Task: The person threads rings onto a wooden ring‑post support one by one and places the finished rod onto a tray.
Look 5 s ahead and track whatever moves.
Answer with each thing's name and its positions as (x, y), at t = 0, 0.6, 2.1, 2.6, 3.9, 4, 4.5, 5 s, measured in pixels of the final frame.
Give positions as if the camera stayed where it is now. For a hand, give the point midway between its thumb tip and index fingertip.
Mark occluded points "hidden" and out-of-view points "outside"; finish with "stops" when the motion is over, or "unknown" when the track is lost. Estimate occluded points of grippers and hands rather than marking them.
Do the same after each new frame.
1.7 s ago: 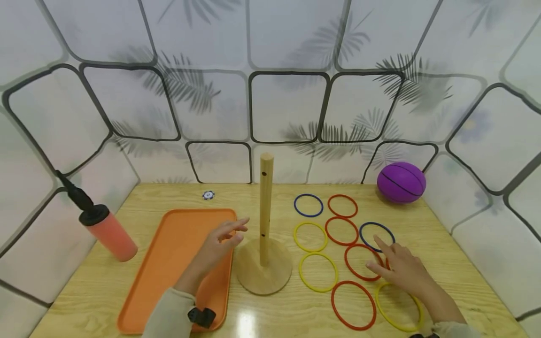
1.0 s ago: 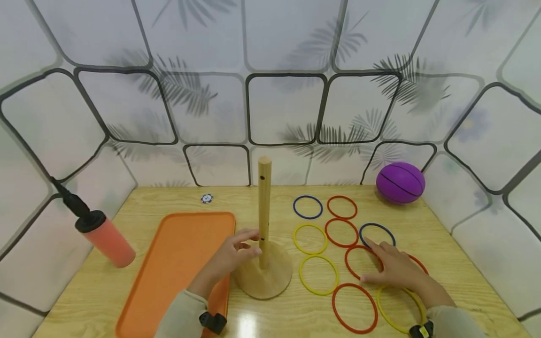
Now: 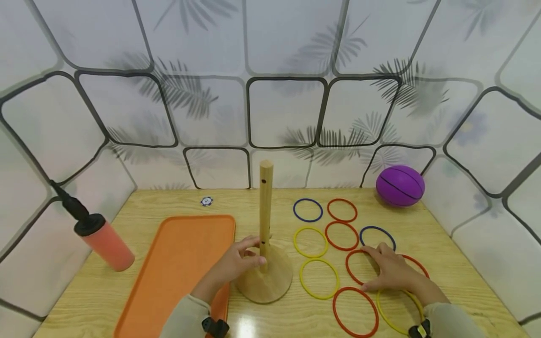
red plastic ring: (365, 268) (368, 262) (358, 233) (346, 210) (288, 168) (285, 169) (283, 189) (282, 203)
left hand: (268, 248) (269, 247) (250, 263) unknown
right hand: (359, 265) (361, 260) (352, 232) (344, 209) (290, 162) (288, 163) (285, 184) (285, 198)

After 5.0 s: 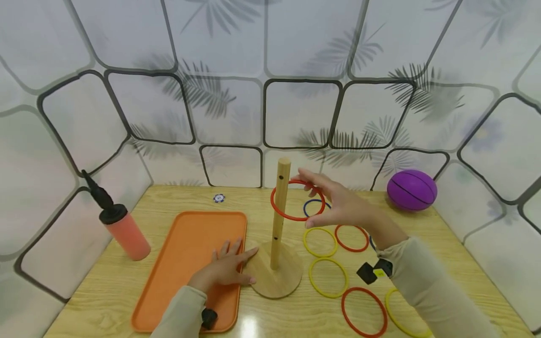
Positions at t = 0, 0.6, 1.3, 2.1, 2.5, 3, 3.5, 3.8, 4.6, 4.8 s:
red plastic ring: (298, 200) (292, 221) (288, 244) (282, 265) (282, 268) stops
right hand: (300, 196) (294, 216) (288, 238) (280, 259) (278, 264) (280, 267) (299, 254) (316, 250) (349, 264) (342, 267)

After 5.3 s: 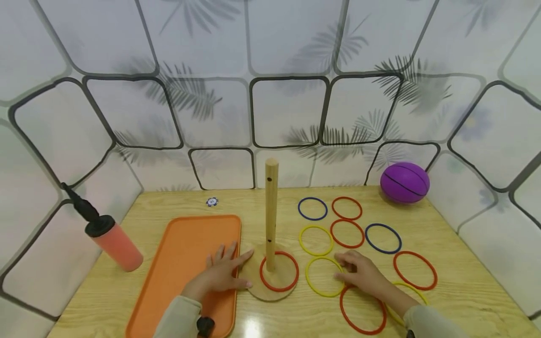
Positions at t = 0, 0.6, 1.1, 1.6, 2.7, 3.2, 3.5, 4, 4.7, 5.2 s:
yellow plastic ring: (325, 277) (327, 281) (324, 278) (328, 277) (351, 241) (361, 215) (363, 197) (354, 165) (310, 153) (288, 165)
right hand: (332, 265) (332, 263) (335, 263) (338, 261) (357, 221) (375, 199) (378, 182) (372, 151) (328, 136) (306, 147)

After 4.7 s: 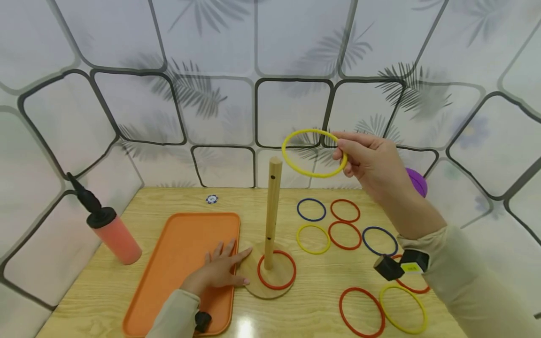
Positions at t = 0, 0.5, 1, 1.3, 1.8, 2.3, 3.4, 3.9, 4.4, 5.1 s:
yellow plastic ring: (314, 153) (292, 164) (283, 194) (282, 207) (282, 232) (280, 247) (280, 267) stops
right hand: (333, 137) (310, 148) (300, 179) (297, 196) (296, 220) (293, 236) (295, 255) (318, 256) (345, 261) (351, 284)

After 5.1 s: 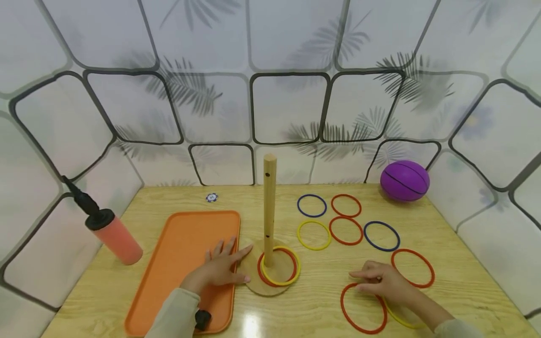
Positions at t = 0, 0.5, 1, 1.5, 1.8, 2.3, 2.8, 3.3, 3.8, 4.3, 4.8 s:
red plastic ring: (364, 308) (364, 308) (360, 308) (353, 289) (347, 277) (343, 259) (349, 244) (359, 220) (361, 201) (351, 184) (334, 164)
right hand: (352, 280) (346, 286) (346, 285) (351, 267) (353, 259) (354, 244) (362, 229) (377, 211) (379, 190) (369, 171) (354, 150)

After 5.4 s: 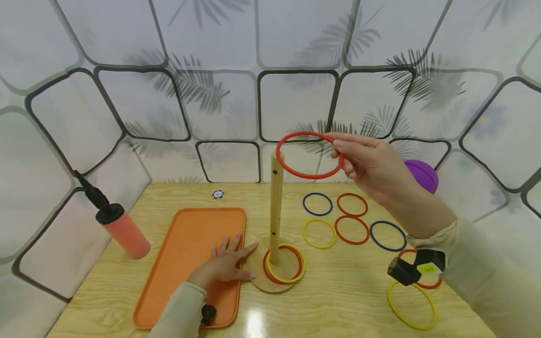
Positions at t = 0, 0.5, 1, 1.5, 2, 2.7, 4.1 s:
red plastic ring: (310, 155) (293, 165) (285, 192) (282, 218) (286, 241) (286, 259) (285, 262)
right hand: (330, 140) (312, 150) (300, 176) (295, 203) (298, 226) (298, 244) (374, 257)

